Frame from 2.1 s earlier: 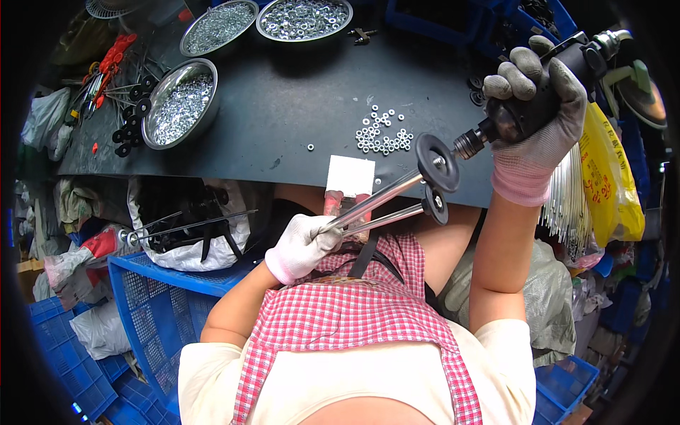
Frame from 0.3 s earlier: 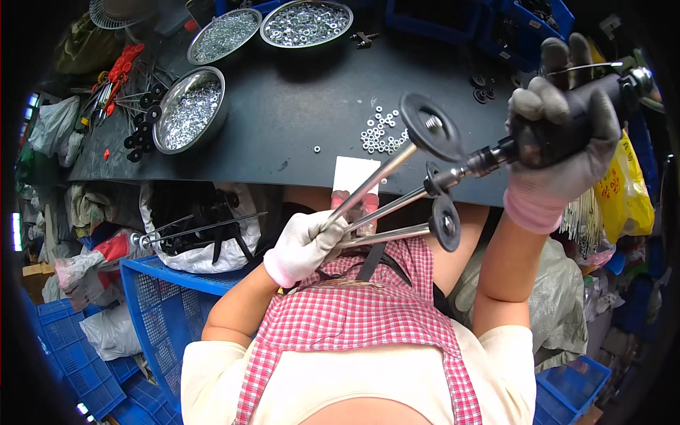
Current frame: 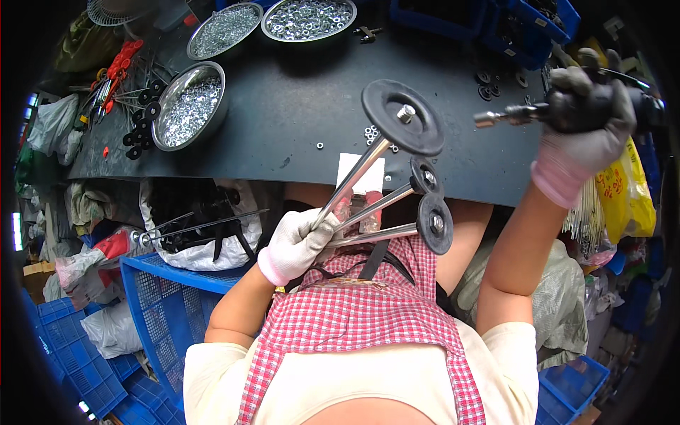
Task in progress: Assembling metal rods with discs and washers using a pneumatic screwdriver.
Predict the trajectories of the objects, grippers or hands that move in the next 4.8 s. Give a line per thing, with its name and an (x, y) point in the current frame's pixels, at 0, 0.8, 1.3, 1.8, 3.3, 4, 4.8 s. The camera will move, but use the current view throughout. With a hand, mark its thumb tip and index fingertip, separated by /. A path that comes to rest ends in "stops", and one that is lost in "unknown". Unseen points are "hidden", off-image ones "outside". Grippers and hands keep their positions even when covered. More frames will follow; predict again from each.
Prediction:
black pneumatic screwdriver: (579, 109) (456, 65) (438, 58) (585, 112) (597, 146) (613, 163) (589, 173)
bunch of metal rods with black discs: (370, 195) (251, 157) (278, 152) (395, 202) (418, 215) (407, 222) (392, 227)
left hand: (331, 226)/(333, 242) (255, 197)/(269, 194) (268, 196)/(291, 191) (341, 231)/(351, 225) (372, 240)/(361, 244) (364, 241)/(355, 249) (348, 245)/(345, 252)
right hand: (622, 93)/(602, 71) (436, 57)/(450, 43) (413, 58)/(426, 40) (637, 99)/(607, 58) (645, 131)/(626, 75) unknown

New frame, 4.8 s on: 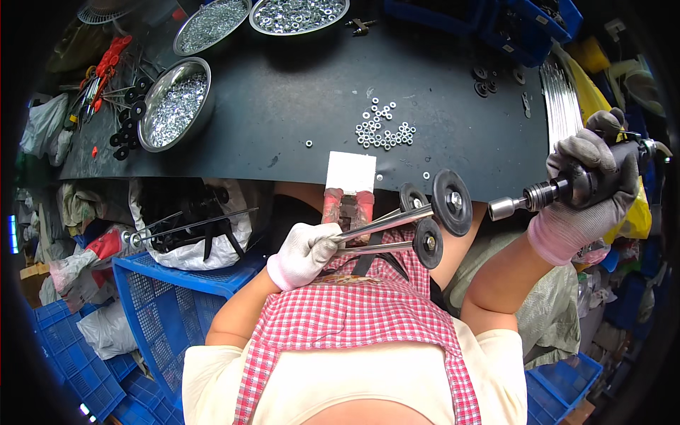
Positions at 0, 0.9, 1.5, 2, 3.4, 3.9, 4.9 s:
black pneumatic screwdriver: (590, 181) (571, 174) (566, 204) (578, 222) (537, 168) (494, 180) (485, 144)
bunch of metal rods with black discs: (385, 227) (388, 223) (391, 216) (405, 222) (284, 149) (45, 113) hidden
left hand: (339, 247)/(336, 252) (335, 239)/(334, 251) (347, 241)/(339, 247) (359, 245)/(352, 250) (264, 211)/(291, 222) unknown
right hand: (632, 164)/(611, 118) (619, 145)/(592, 107) (630, 192)/(611, 110) (630, 208)/(621, 103) (552, 144)/(543, 124) (511, 159)/(508, 144) (476, 155)/(496, 148)

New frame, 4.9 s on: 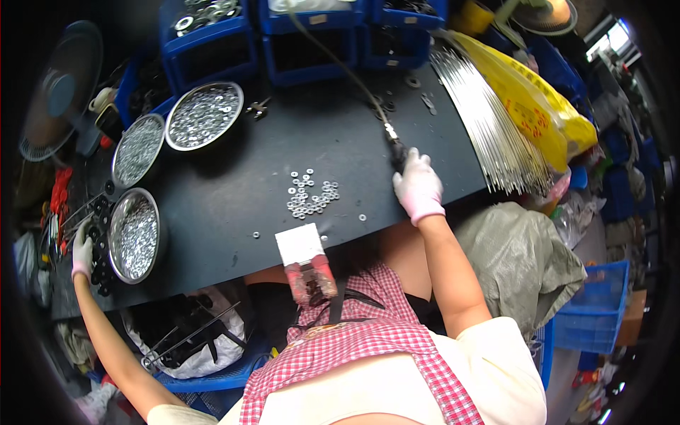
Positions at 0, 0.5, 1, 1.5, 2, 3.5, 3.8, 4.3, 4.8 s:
black pneumatic screwdriver: (402, 161) (407, 180) stops
bunch of bare metal rods: hidden hidden (458, 130) (430, 129) (431, 135) (442, 129) (445, 130) stops
left hand: (88, 239)/(88, 219) (78, 272)/(73, 261) (85, 271)/(79, 260) (82, 258)/(76, 244) unknown
right hand: (399, 174)/(414, 158) (486, 166)/(487, 165) (482, 174)/(481, 167) (462, 158)/(459, 152) (443, 147)/(427, 146) (443, 147)/(456, 143) (446, 151)/(461, 143) (456, 168)/(472, 167) (462, 163)/(466, 163)

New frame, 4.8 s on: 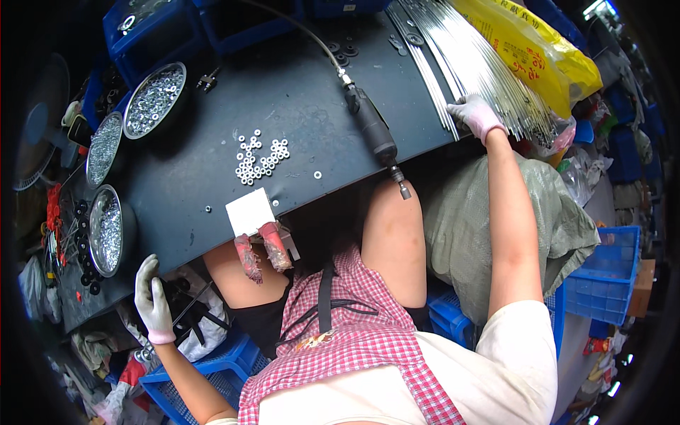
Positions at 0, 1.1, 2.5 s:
bunch of bare metal rods: (430, 76) (435, 121) (428, 219)
left hand: (155, 280)/(153, 263) (215, 283)/(225, 264) (434, 186)/(445, 192)
right hand: (448, 110)/(455, 111) (447, 148)/(435, 158) (436, 134)/(434, 115)

